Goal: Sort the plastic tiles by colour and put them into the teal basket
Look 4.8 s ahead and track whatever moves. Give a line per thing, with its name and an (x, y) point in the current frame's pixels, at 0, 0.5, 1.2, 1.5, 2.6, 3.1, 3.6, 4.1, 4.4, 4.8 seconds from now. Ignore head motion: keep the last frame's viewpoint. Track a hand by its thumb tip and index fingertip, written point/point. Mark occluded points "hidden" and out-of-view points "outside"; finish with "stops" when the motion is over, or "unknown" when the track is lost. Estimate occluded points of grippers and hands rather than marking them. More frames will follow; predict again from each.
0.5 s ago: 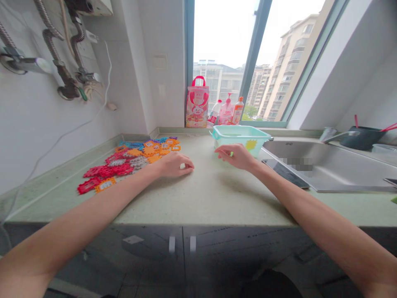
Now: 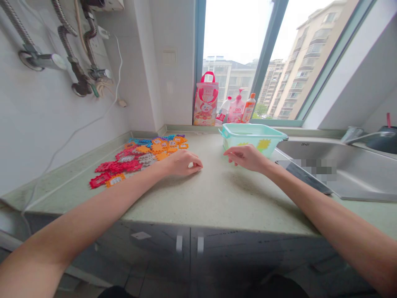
orange tile with white window: (115, 180) (115, 180) (115, 180) (115, 180) (111, 211) (176, 190) (208, 165) stops
orange open-frame tile: hidden hidden hidden (125, 114) (114, 209) (178, 190) (209, 165) stops
left hand: (199, 168)/(200, 172) (148, 142)/(144, 140) unknown
right hand: (228, 157)/(224, 158) (228, 160)/(223, 161) (228, 161)/(224, 162) (228, 161)/(225, 163) (226, 163)/(223, 166) (226, 163)/(222, 166) (226, 163)/(222, 165) (226, 164)/(223, 166) stops

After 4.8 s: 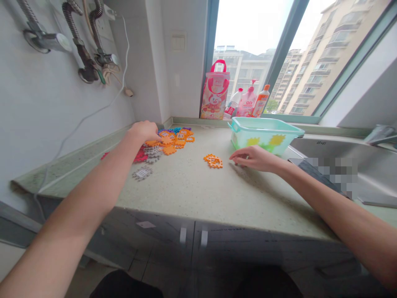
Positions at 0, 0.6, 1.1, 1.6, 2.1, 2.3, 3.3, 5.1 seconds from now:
left hand: (166, 144)/(156, 137) (167, 147)/(164, 142) (164, 142)/(159, 137) (165, 146)/(158, 143) (165, 131)/(162, 131) (162, 135)/(158, 133) (178, 137)/(180, 137) unknown

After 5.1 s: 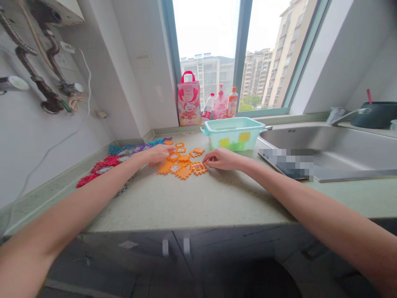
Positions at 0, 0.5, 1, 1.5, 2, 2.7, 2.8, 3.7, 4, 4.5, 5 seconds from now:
stack of orange tiles: hidden hidden hidden hidden hidden (171, 161) (171, 161) (173, 165) (177, 167) (175, 168) (180, 167)
right hand: (207, 164)/(203, 166) (206, 160)/(199, 156) (197, 160)/(193, 153) (191, 154)/(186, 155) (190, 161)/(185, 163) (190, 164)/(190, 164) (191, 164)/(191, 165) (190, 165)/(190, 163) (192, 164)/(187, 159) (192, 171)/(188, 167) (190, 171)/(188, 167)

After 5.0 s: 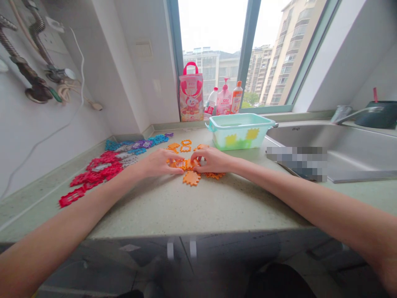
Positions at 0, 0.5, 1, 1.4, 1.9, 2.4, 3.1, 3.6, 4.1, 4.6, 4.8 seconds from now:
stack of orange tiles: (184, 165) (181, 164) (183, 163) (182, 165) (199, 140) (235, 118) hidden hidden hidden hidden hidden
bunch of orange and white tiles: hidden hidden hidden (198, 150) (198, 150) (198, 150) (198, 150) (196, 153) (195, 159) (197, 158) (198, 156)
orange open-frame tile: hidden hidden (168, 152) (168, 157) (174, 155) (174, 155) (174, 155) (176, 154) (179, 153) (182, 153) (182, 153)
left hand: (184, 172)/(186, 163) (184, 171)/(185, 163) (176, 162)/(179, 149) (164, 149)/(168, 148) (172, 156)/(176, 149) (175, 159)/(177, 150) (176, 157)/(177, 148) (183, 150)/(183, 148) (185, 156)/(188, 150) stops
right hand: (195, 169)/(192, 165) (201, 163)/(197, 158) (187, 160)/(184, 154) (186, 172)/(182, 164) (204, 146)/(198, 139) (234, 121)/(234, 117) (218, 134)/(213, 129) (198, 159)/(195, 157) (199, 162)/(194, 160) (196, 165)/(197, 160) (196, 163)/(196, 156)

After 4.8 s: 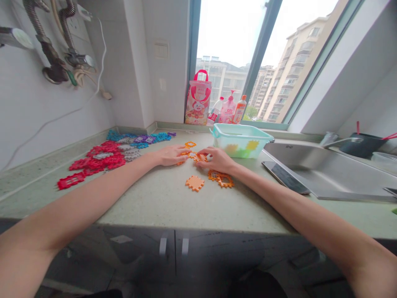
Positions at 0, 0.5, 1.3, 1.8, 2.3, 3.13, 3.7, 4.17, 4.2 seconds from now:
bunch of orange and white tiles: (200, 157) (201, 158) (204, 160) (204, 159) (207, 151) (206, 157) (197, 162) stops
orange open-frame tile: (185, 153) (187, 157) (188, 156) (189, 157) (189, 159) (184, 161) (188, 165) stops
left hand: (188, 158)/(191, 152) (193, 165)/(194, 149) (193, 164)/(195, 151) (193, 165)/(196, 150) (191, 168)/(198, 154) (185, 150)/(187, 148) (189, 154)/(193, 153) stops
right hand: (197, 164)/(197, 158) (197, 164)/(197, 158) (202, 165)/(200, 159) (201, 164)/(200, 158) (202, 155)/(203, 149) (200, 161)/(201, 156) (192, 168)/(189, 160) (195, 172)/(190, 161) (195, 172)/(190, 162)

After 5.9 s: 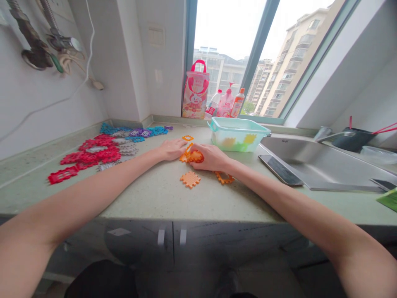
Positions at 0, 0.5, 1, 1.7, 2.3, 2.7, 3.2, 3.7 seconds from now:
bunch of orange and white tiles: (195, 156) (226, 121) (246, 120) (245, 125) hidden hidden hidden hidden
right hand: (191, 164)/(191, 155) (220, 127)/(220, 118) (238, 124)/(242, 121) (237, 124)/(239, 129) (232, 125)/(234, 128) (239, 116)/(239, 118) (226, 125)/(223, 119) (197, 158)/(194, 155)

